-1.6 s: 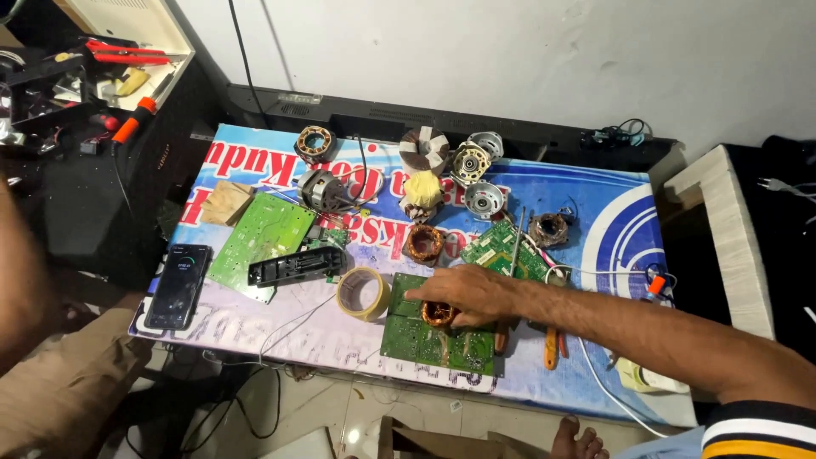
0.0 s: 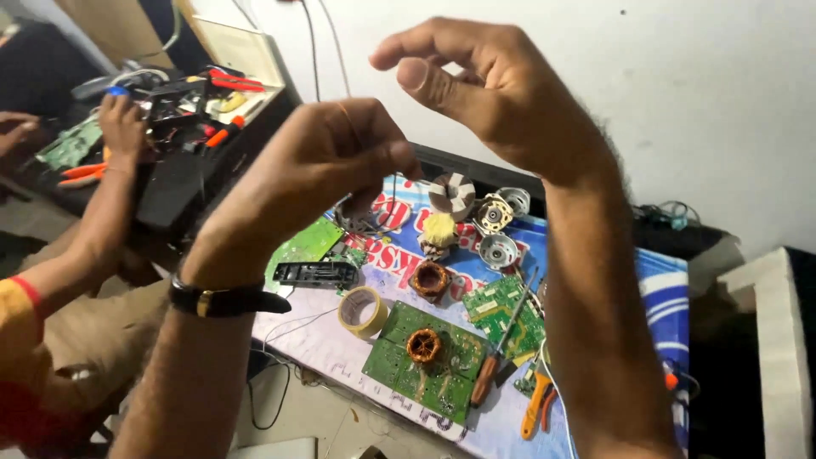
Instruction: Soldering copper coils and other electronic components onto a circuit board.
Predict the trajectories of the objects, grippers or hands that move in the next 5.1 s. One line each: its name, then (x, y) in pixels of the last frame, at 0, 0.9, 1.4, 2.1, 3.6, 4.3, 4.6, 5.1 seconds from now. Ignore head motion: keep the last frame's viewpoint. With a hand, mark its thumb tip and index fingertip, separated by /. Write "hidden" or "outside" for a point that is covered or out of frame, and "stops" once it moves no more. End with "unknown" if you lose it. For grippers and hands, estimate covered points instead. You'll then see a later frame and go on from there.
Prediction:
thin copper wire: (351, 128) (379, 160) (450, 181) (373, 225) (481, 215) (414, 235) (420, 243) (427, 293)
left hand: (413, 161)/(409, 176) (434, 226)/(400, 248) (317, 137)/(320, 153) (235, 153)/(231, 178) (426, 211)/(430, 223) (409, 204)/(414, 208) (410, 217)/(413, 223) (411, 262)/(413, 270)
right hand: (398, 73)/(371, 66) (449, 109)/(414, 121) unknown

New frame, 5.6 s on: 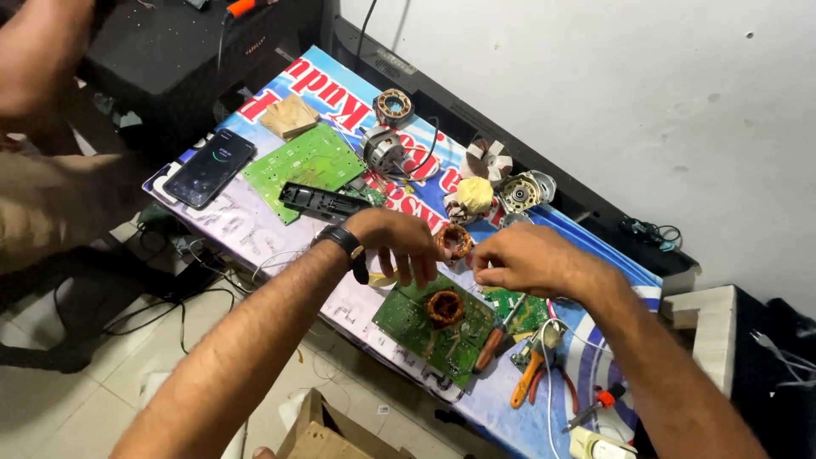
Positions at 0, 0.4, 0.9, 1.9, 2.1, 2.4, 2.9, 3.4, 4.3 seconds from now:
thin copper wire: (459, 260) (464, 252) (492, 223) (484, 246) (465, 265) (450, 269) (444, 269) (444, 269) (479, 260)
left hand: (437, 272)/(437, 276) (450, 257)/(452, 257) (462, 234)/(460, 234) (462, 267)/(462, 266) (439, 279)/(443, 272) (425, 262)/(422, 257) (406, 263)/(405, 263) (404, 264)/(405, 264) (455, 279)/(453, 284)
right hand: (473, 284)/(484, 282) (471, 261)/(476, 261) (523, 217)/(524, 221) (491, 240)/(501, 240) (486, 276)/(498, 276) (473, 297)/(487, 294) (474, 295)/(488, 297) (475, 294)/(493, 296) (489, 257)/(501, 257)

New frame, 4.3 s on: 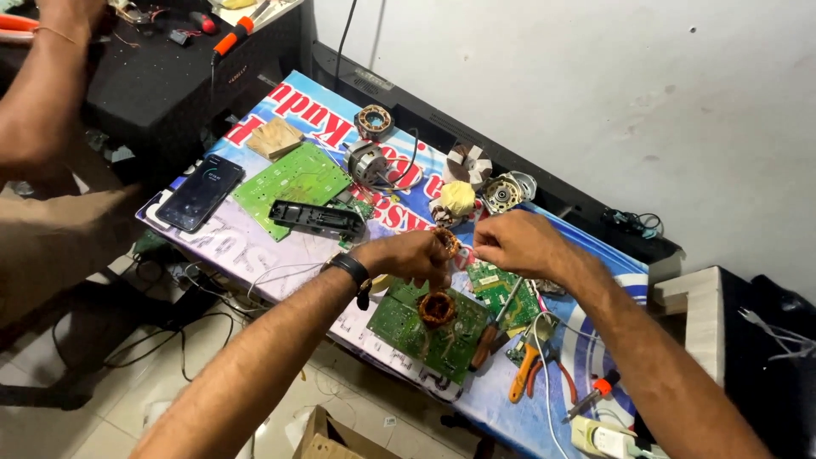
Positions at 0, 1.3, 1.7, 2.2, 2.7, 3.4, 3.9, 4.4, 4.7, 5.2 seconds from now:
thin copper wire: (464, 258) (462, 254) (441, 260) (454, 273) (464, 255) (460, 250) (464, 251) (461, 252) (460, 244) (453, 242)
left hand: (442, 278)/(442, 283) (435, 248)/(435, 255) (412, 250)/(409, 254) (428, 295)/(437, 304) (444, 261)/(451, 269) (454, 262)/(455, 274) (448, 260)/(455, 253) (455, 263)/(451, 260) (448, 236)/(442, 241) (458, 247)/(450, 256)
right hand: (473, 254)/(485, 253) (473, 263)/(484, 262) (480, 288)/(487, 287) (467, 260)/(474, 258) (476, 250)/(483, 247) (468, 239)/(479, 239) (472, 250)/(481, 247) (469, 253)/(475, 252) (466, 255)/(468, 256) (456, 240)/(464, 245)

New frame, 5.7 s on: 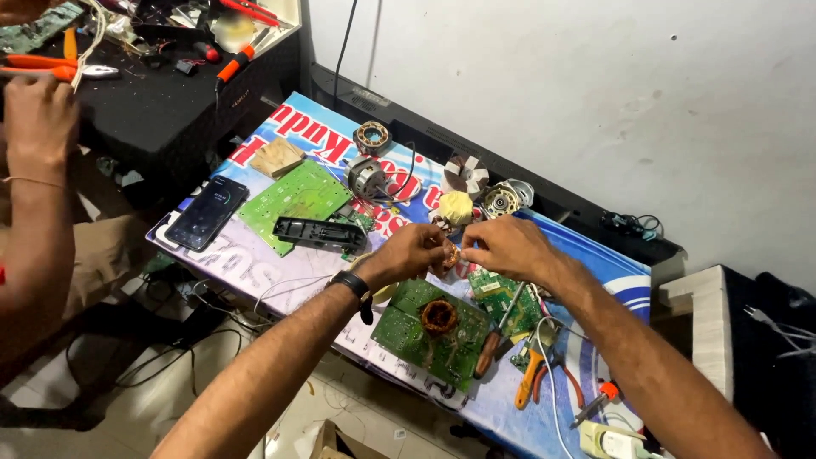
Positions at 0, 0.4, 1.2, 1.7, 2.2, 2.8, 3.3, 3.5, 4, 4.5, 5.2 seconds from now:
thin copper wire: (455, 254) (462, 255) (461, 279) (450, 282) (461, 277) (457, 283) (449, 283) (444, 280) (431, 283) (432, 294) (436, 299)
left hand: (447, 253)/(448, 258) (444, 264)/(444, 268) (447, 303)/(444, 304) (434, 301)/(439, 294) (454, 310)/(458, 307) (456, 299)/(453, 299) (433, 281)/(430, 280) (423, 277)/(422, 274) (418, 283)/(417, 283) (421, 306)/(420, 307) (423, 307)/(425, 307)
right hand: (459, 256)/(469, 256) (466, 253)/(478, 254) (479, 280)/(487, 280) (471, 312)/(481, 306) (473, 283)/(483, 282) (465, 284)/(474, 281) (473, 302)/(479, 300) (473, 303)/(476, 302) (456, 295)/(455, 297) (458, 303)/(463, 300) (455, 307)/(457, 309)

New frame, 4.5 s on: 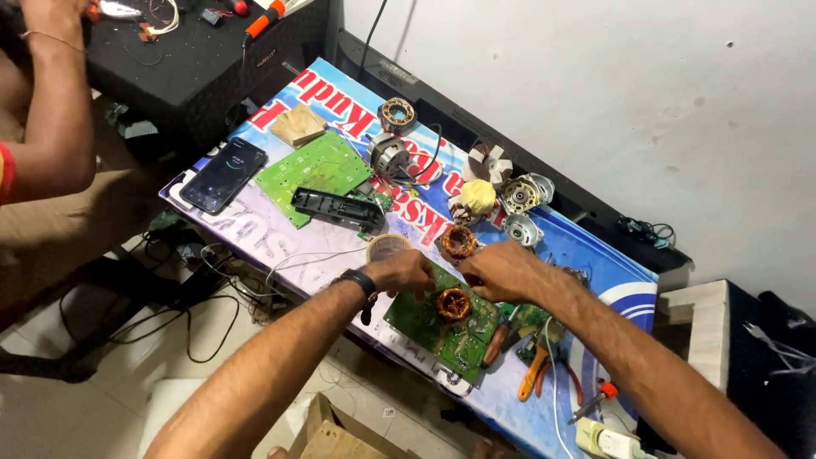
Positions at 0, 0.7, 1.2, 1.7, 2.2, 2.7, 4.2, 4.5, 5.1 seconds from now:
thin copper wire: (447, 278) (451, 283) (457, 287) (461, 294) stops
right hand: (475, 290)/(479, 287) (472, 293)/(474, 296) (486, 289)/(485, 298) (487, 314)/(494, 312) (473, 308)/(485, 307) (489, 303)/(490, 308) (484, 308)/(481, 314) (487, 307)/(486, 312) (480, 311)/(490, 312)

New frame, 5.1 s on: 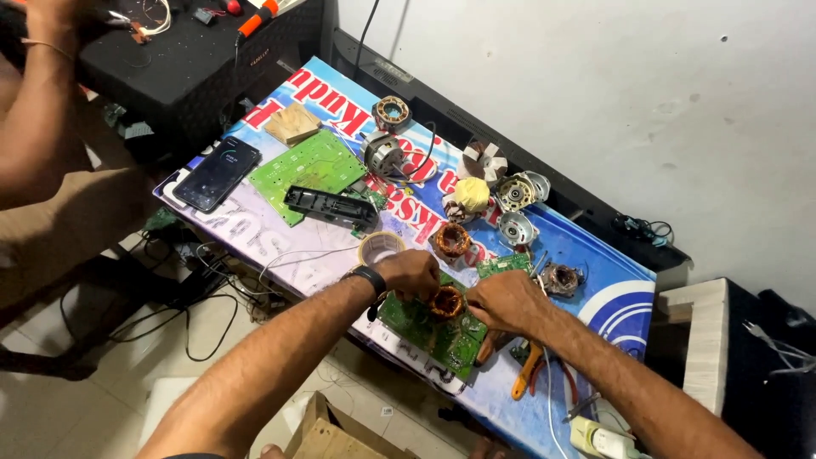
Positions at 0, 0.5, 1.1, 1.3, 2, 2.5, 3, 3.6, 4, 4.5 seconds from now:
right hand: (474, 309)/(485, 310) (475, 311)/(479, 310) (470, 304)/(468, 305) (472, 304)/(468, 306) (475, 306)/(474, 311) (465, 319)/(471, 311) (468, 308)/(470, 308) (468, 301)/(469, 304) (467, 303)/(466, 307) (476, 300)/(474, 306)

